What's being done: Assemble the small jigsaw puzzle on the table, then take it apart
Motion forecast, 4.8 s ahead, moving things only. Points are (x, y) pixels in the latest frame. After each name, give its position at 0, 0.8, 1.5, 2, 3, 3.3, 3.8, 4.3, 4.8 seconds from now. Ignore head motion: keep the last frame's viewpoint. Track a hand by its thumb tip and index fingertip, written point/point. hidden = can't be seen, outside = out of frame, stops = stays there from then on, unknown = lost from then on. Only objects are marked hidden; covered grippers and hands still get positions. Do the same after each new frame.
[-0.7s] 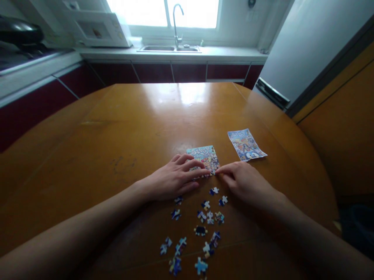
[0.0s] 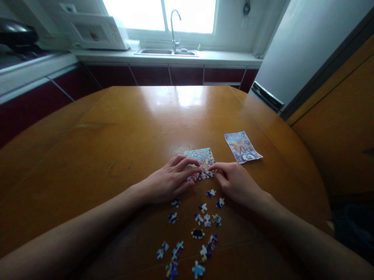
green and brown patterned jigsaw piece: (216, 220) (216, 220) (216, 220) (216, 220) (216, 220) (216, 220) (216, 220) (217, 192) (217, 172)
left hand: (194, 183)/(204, 172) (192, 180)/(201, 176) (191, 178)/(201, 175) (189, 175)/(199, 173) (187, 173)/(198, 171) stops
right hand: (218, 173)/(207, 172) (215, 178)/(203, 180) (212, 179)/(202, 182) (217, 180)/(207, 181) (230, 163)/(224, 167) (230, 163)/(224, 166) (222, 216)/(223, 219) (226, 223)/(224, 234) (219, 173)/(219, 173)

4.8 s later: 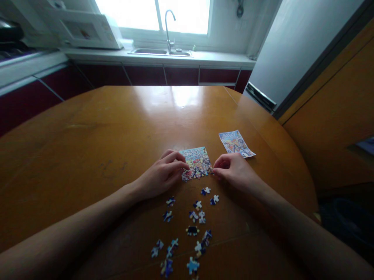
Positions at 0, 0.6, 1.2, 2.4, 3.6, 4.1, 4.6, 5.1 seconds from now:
left hand: (183, 170)/(190, 171) (183, 171)/(191, 172) (183, 171)/(191, 173) (186, 180)/(192, 171) (182, 169)/(190, 169) stops
right hand: (213, 171)/(213, 171) (210, 170)/(211, 172) (214, 169)/(212, 171) (209, 175)/(205, 165) (214, 167)/(211, 169) (213, 169)/(215, 172) (212, 174)/(212, 177) (212, 195)/(214, 203)

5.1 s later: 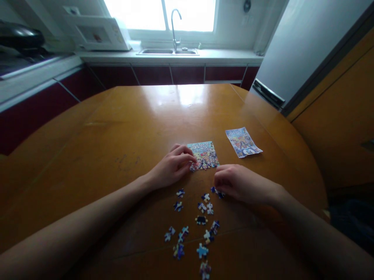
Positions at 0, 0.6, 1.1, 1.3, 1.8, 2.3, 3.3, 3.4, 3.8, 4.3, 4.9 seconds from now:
pale white and lilac jigsaw piece: (210, 208) (211, 206) (215, 193) (209, 184) (204, 176) (201, 174) (219, 161) (218, 162) (217, 167) stops
left hand: (192, 163)/(198, 165) (191, 163)/(197, 165) (191, 163)/(197, 165) (200, 179)/(203, 175) (200, 178)/(208, 176) (202, 178)/(204, 172) (196, 171)/(202, 167) (195, 169)/(201, 168) (196, 168)/(200, 170) stops
right hand: (219, 188)/(221, 196) (216, 206)/(215, 206) (220, 198)/(219, 201) (216, 188)/(217, 190) (203, 183)/(205, 182) (203, 175)/(204, 175) (220, 164)/(218, 167) (224, 164)/(222, 169) (221, 168)/(220, 176) (223, 166)/(219, 171) (227, 166)/(219, 171)

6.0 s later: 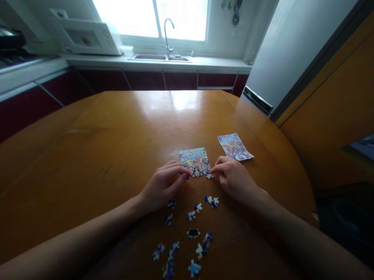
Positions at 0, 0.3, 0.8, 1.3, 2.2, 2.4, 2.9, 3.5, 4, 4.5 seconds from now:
left hand: (187, 175)/(191, 179) (184, 172)/(189, 176) (184, 171)/(189, 176) (183, 168)/(186, 174) (181, 166)/(184, 171) (181, 166)/(185, 170) (181, 166)/(185, 170) (182, 165)/(185, 170) (182, 166)/(185, 170) (179, 162)/(184, 167)
right hand: (218, 172)/(210, 177) (217, 172)/(210, 178) (216, 174)/(208, 180) (216, 170)/(208, 174) (214, 175)/(206, 178) (214, 174)/(206, 178) (213, 179)/(205, 183) (203, 250)/(203, 249) (201, 209)/(204, 215) (208, 179)/(206, 184)

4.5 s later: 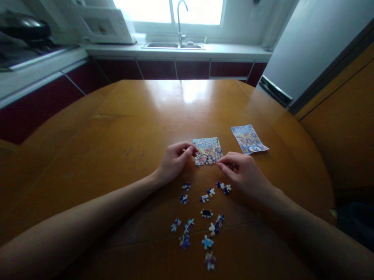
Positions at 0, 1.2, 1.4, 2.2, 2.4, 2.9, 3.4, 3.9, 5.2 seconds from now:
dark blue and white jigsaw piece: (186, 186) (202, 169) (208, 163) (209, 165) (209, 164) (217, 165) (217, 164) (216, 164) (207, 164)
left hand: (194, 147)/(197, 153) (202, 170)/(199, 171) (207, 164)/(205, 164) (206, 166)/(208, 162) (205, 163)/(206, 161) (205, 171)/(212, 169) (206, 174)/(212, 172) (205, 174)/(213, 172) (206, 168)/(203, 166)
right hand: (221, 165)/(219, 170) (219, 163)/(216, 163) (214, 169)/(209, 164) (212, 170)/(210, 168) (214, 169)/(211, 166) (221, 167)/(218, 168) (220, 167)/(217, 168) (220, 167)/(217, 169) (209, 168)/(213, 163)

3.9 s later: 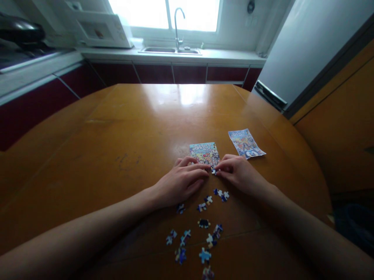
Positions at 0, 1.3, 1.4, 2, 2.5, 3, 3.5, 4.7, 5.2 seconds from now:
dark blue and white jigsaw piece: (214, 170) (204, 172) (204, 171) (217, 169) (214, 171) (214, 171) (202, 170) (201, 172) (203, 174)
left hand: (203, 181)/(210, 178) (203, 176)/(200, 173) (204, 176)/(199, 173) (201, 170)/(204, 172) (200, 169)/(202, 173) (200, 169)/(202, 173) (192, 166)/(198, 172) (191, 169)/(199, 172) (195, 172)/(206, 175)
right hand: (218, 173)/(215, 175) (206, 176)/(210, 171) (206, 177)/(208, 174) (219, 168)/(215, 173) (218, 171)/(217, 178) (218, 170)/(216, 177) (207, 170)/(206, 176) (209, 173)/(202, 178) (230, 154)/(223, 156)

